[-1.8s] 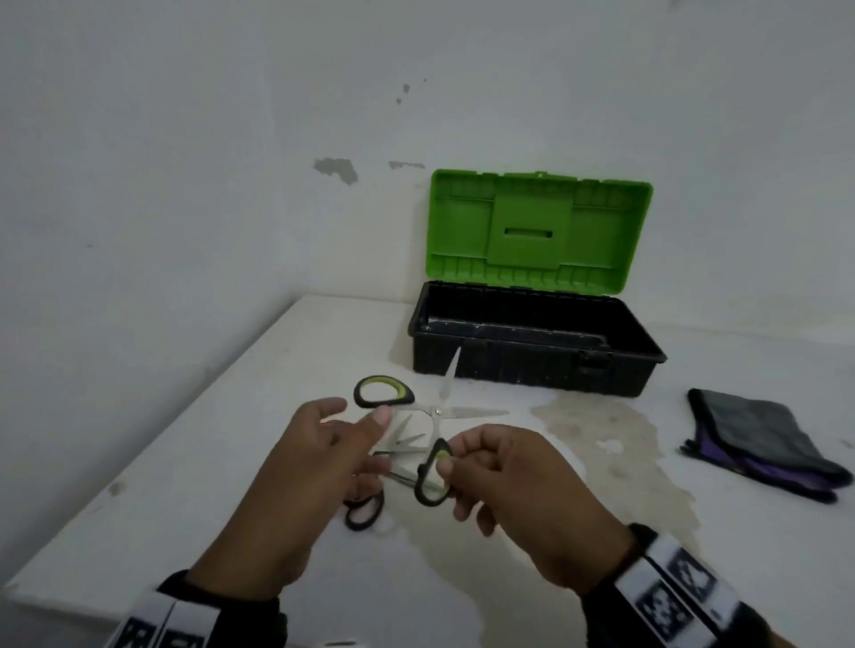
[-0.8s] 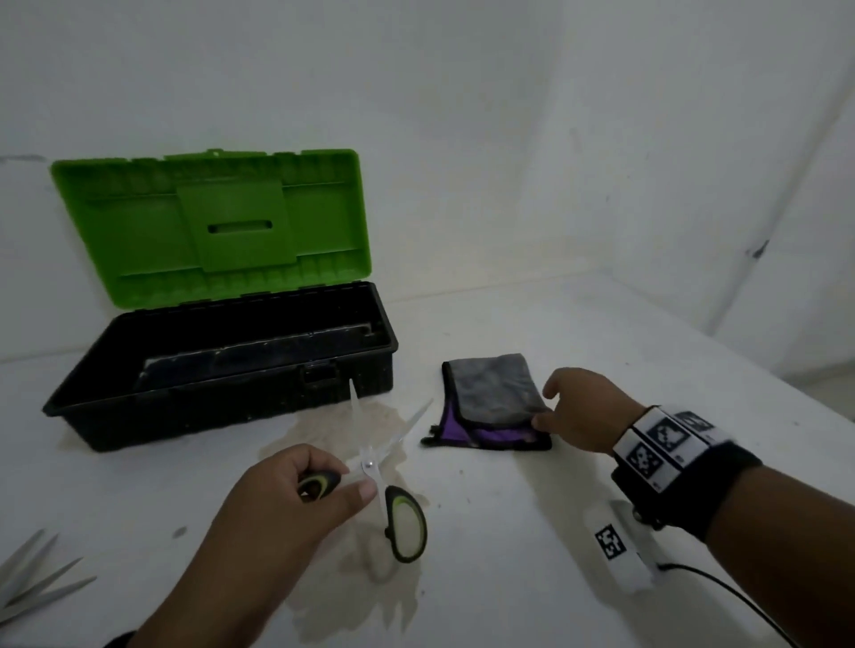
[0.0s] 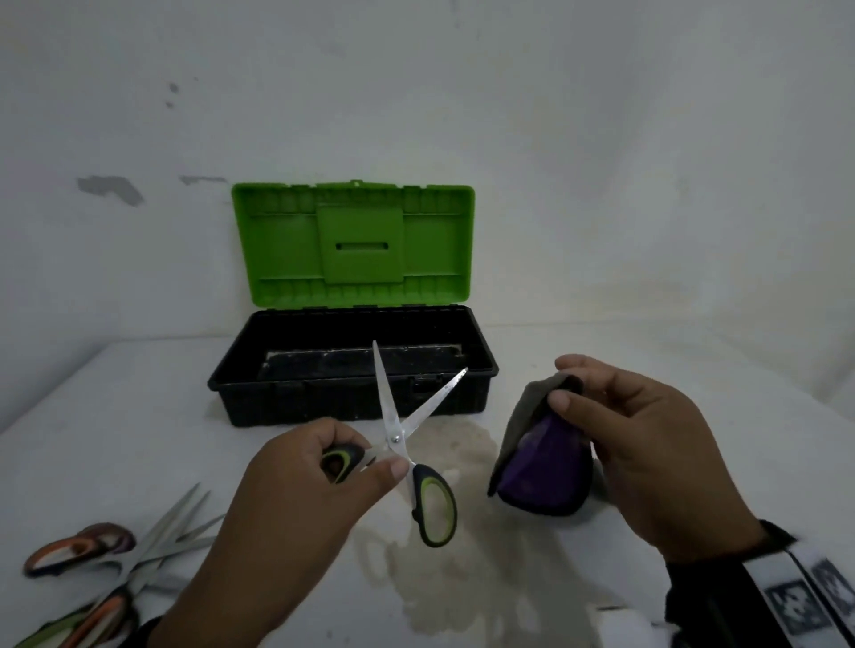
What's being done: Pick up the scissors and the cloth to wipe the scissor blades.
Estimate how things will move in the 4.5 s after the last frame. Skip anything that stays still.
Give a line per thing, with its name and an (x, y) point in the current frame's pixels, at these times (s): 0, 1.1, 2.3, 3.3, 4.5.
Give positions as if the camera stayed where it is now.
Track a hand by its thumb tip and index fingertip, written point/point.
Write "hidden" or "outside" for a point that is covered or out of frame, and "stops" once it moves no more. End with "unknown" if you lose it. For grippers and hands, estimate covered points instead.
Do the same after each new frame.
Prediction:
black and green handled scissors: (397, 440) (358, 445) (379, 440) (379, 438) (371, 434)
grey and purple cloth: (544, 454) (427, 505) (457, 491) (465, 480) (439, 493)
left hand: (408, 458)/(373, 469) (371, 459)/(330, 471) (389, 456)/(349, 473) (389, 457)/(346, 474) (377, 458)/(336, 461)
right hand: (561, 402)/(552, 384) (386, 412)/(406, 426) (426, 384)/(452, 413) (440, 372)/(465, 401) (408, 389)/(429, 414)

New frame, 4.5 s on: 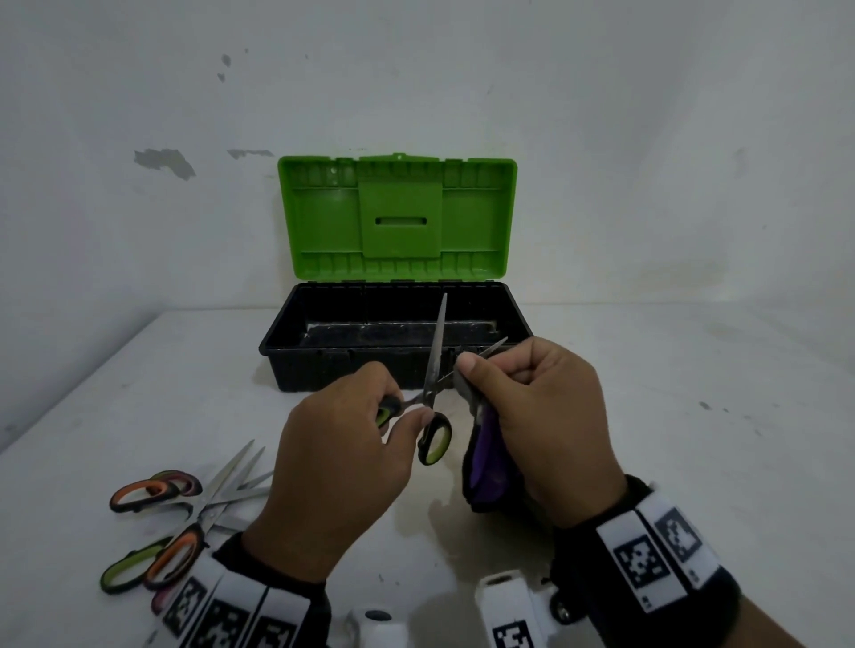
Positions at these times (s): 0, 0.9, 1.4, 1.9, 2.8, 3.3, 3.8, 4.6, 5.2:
black and green handled scissors: (429, 394) (423, 394) (420, 391) (429, 394) (431, 398) (432, 402) (439, 422) (430, 402) (436, 400)
grey and purple cloth: (489, 454) (507, 449) (532, 440) (500, 472) (523, 457) (544, 458) (607, 460) (541, 457) (515, 469)
left hand: (434, 417)/(397, 417) (432, 415)/(395, 416) (427, 406)/(391, 415) (438, 406)/(402, 419) (445, 422)/(406, 438) (444, 422)/(399, 434) (391, 420)/(399, 415) (391, 340)/(412, 359) (397, 338)/(415, 371)
right hand: (465, 352)/(484, 377) (483, 342)/(501, 366) (518, 322)/(536, 350) (441, 379)/(471, 394) (485, 357)/(509, 377) (511, 340)/(535, 365) (597, 323)/(613, 341) (467, 376)/(478, 372) (448, 377)/(478, 398)

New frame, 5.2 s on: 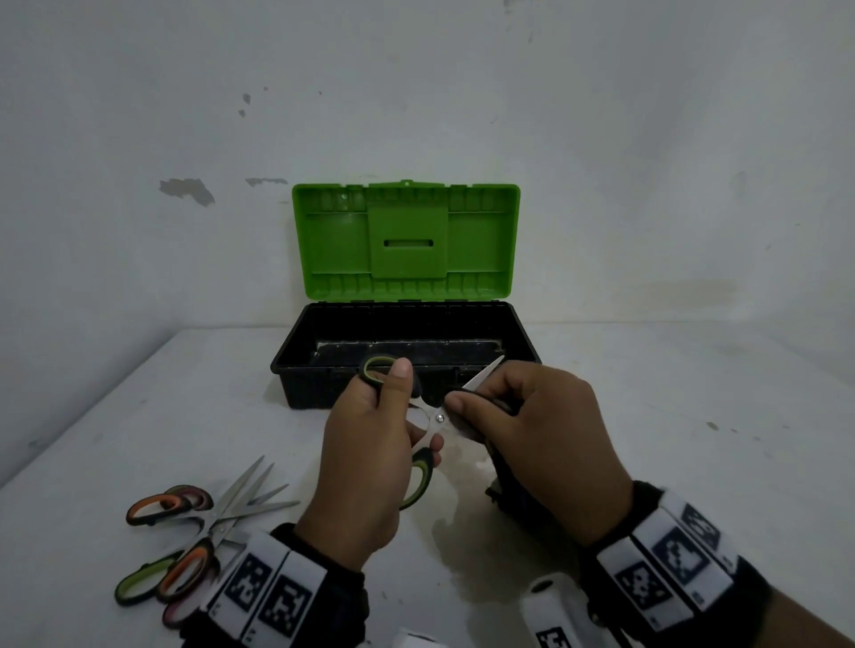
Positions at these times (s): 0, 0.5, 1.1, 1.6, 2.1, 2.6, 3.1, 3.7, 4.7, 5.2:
grey and purple cloth: (514, 488) (518, 478) (532, 474) (535, 472) (531, 472) (519, 476) (516, 475) (522, 471) (523, 493) (540, 482)
left hand: (401, 359)/(418, 391) (395, 354)/(411, 389) (393, 352)/(410, 382) (393, 355)/(409, 389) (412, 351)/(418, 385) (426, 370)/(422, 393) (421, 368)/(419, 388) (416, 373)/(411, 391) (400, 358)/(409, 395) (400, 358)/(409, 397)
right hand: (450, 396)/(478, 417) (458, 380)/(487, 412) (477, 361)/(501, 391) (480, 364)/(505, 398) (472, 363)/(500, 387) (463, 362)/(492, 392) (465, 362)/(493, 398) (476, 359)/(501, 394) (457, 405)/(493, 425) (492, 368)/(512, 397)

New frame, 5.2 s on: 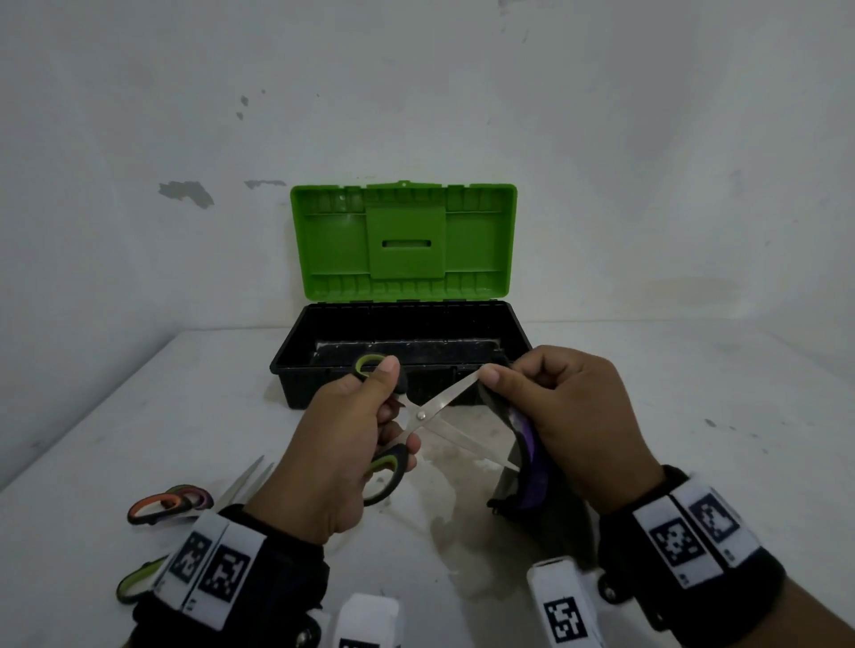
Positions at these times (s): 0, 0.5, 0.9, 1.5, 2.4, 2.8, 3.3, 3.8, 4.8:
black and green handled scissors: (421, 415) (421, 419) (419, 414) (442, 427) (416, 402) (428, 407) (429, 411) (434, 414) (434, 417)
grey and purple cloth: (534, 478) (542, 478) (567, 478) (532, 486) (542, 503) (538, 478) (491, 488) (494, 485) (531, 467)
left hand: (395, 357)/(404, 395) (395, 359)/(406, 396) (387, 351)/(406, 373) (451, 399)/(463, 394) (435, 412)/(397, 435) (452, 430)/(401, 438) (455, 433)/(409, 440) (460, 437)/(409, 445) (461, 444)/(405, 445)
right hand: (486, 366)/(507, 395) (499, 362)/(509, 390) (547, 349)/(553, 389) (462, 392)/(451, 378) (486, 450)/(477, 406) (480, 389)/(505, 380) (441, 398)/(456, 410) (451, 390)/(462, 413) (491, 357)/(504, 389)

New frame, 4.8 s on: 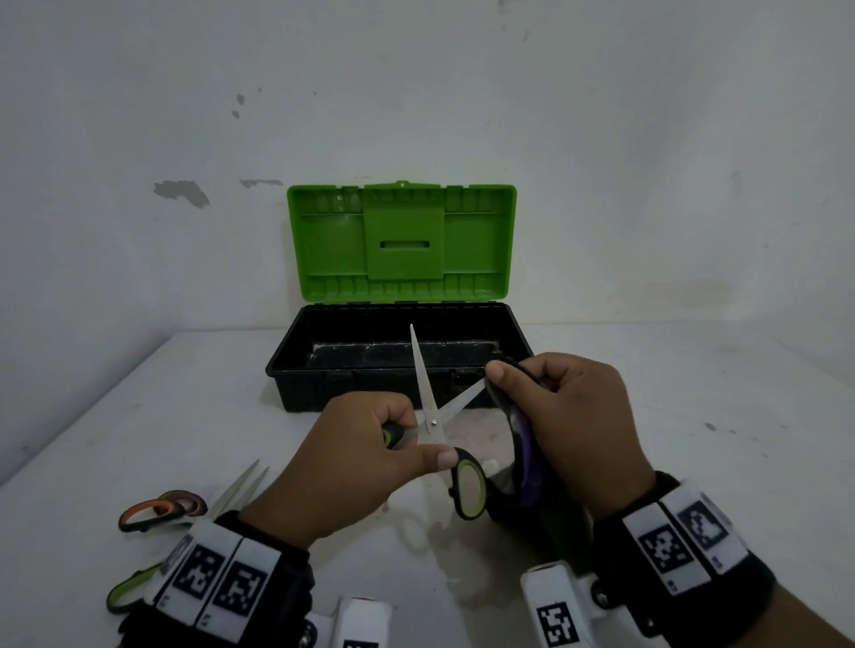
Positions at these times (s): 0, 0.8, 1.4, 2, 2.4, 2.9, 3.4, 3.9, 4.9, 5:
black and green handled scissors: (433, 424) (448, 419) (443, 405) (444, 414) (441, 418) (439, 421) (429, 418) (430, 391) (438, 402) (440, 401)
grey and purple cloth: (532, 474) (545, 472) (525, 477) (499, 488) (523, 476) (535, 474) (546, 472) (542, 481) (509, 488) (512, 483)
left hand: (460, 451)/(403, 451) (476, 448)/(418, 447) (466, 427)/(417, 439) (461, 440)/(420, 444) (461, 445)/(416, 449) (459, 451)/(413, 451) (447, 431)/(405, 454) (403, 409)/(413, 421) (447, 431)/(418, 430) (448, 428)/(412, 436)
right hand: (492, 362)/(505, 394) (505, 355)/(517, 387) (488, 359)/(501, 394) (460, 377)/(475, 405) (488, 360)/(505, 390) (502, 352)/(521, 385) (552, 340)/(558, 392) (499, 378)/(499, 385) (458, 401)/(458, 401) (457, 397)/(461, 401)

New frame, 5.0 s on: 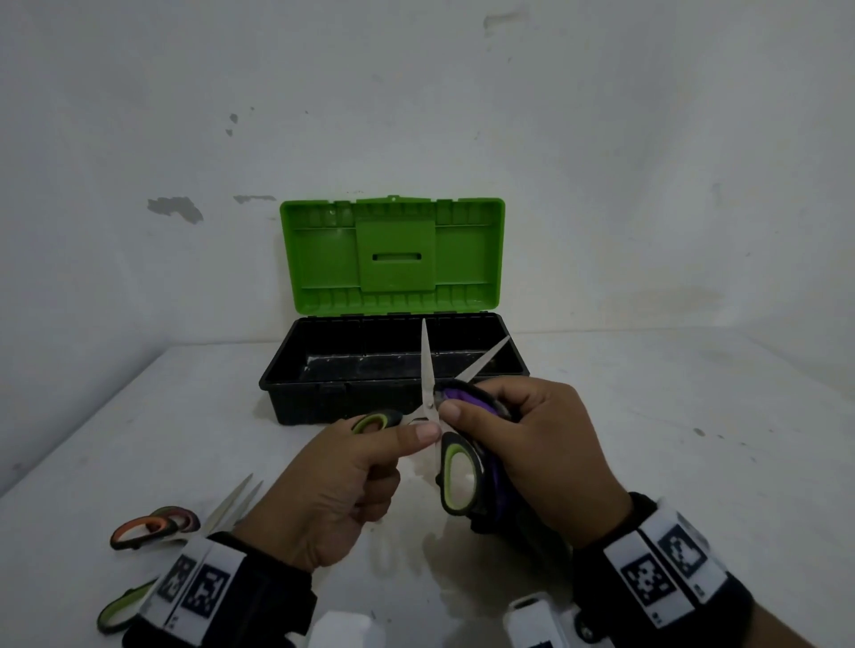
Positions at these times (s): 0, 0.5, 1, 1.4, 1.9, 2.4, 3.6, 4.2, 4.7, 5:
black and green handled scissors: (429, 412) (430, 412) (428, 413) (431, 412) (411, 424) (416, 438) (420, 431) (421, 428) (415, 431) (414, 432)
grey and purple cloth: (500, 492) (521, 482) (526, 477) (538, 476) (594, 479) (537, 494) (499, 488) (504, 478) (496, 481) (530, 468)
left hand: (437, 438)/(402, 447) (430, 439)/(380, 455) (427, 439)/(373, 458) (425, 431)/(372, 457) (364, 392)/(358, 411) (346, 359)/(382, 386) (379, 356)/(388, 387) (376, 352)/(388, 382) (373, 356)/(383, 385) (381, 359)/(387, 386)
right hand: (446, 407)/(450, 411) (477, 381)/(477, 387) (487, 370)/(490, 383) (512, 357)/(515, 375) (581, 349)/(592, 375) (469, 407)/(487, 420) (448, 392)/(466, 416) (457, 382)/(479, 412) (451, 386)/(470, 415) (496, 350)/(514, 390)

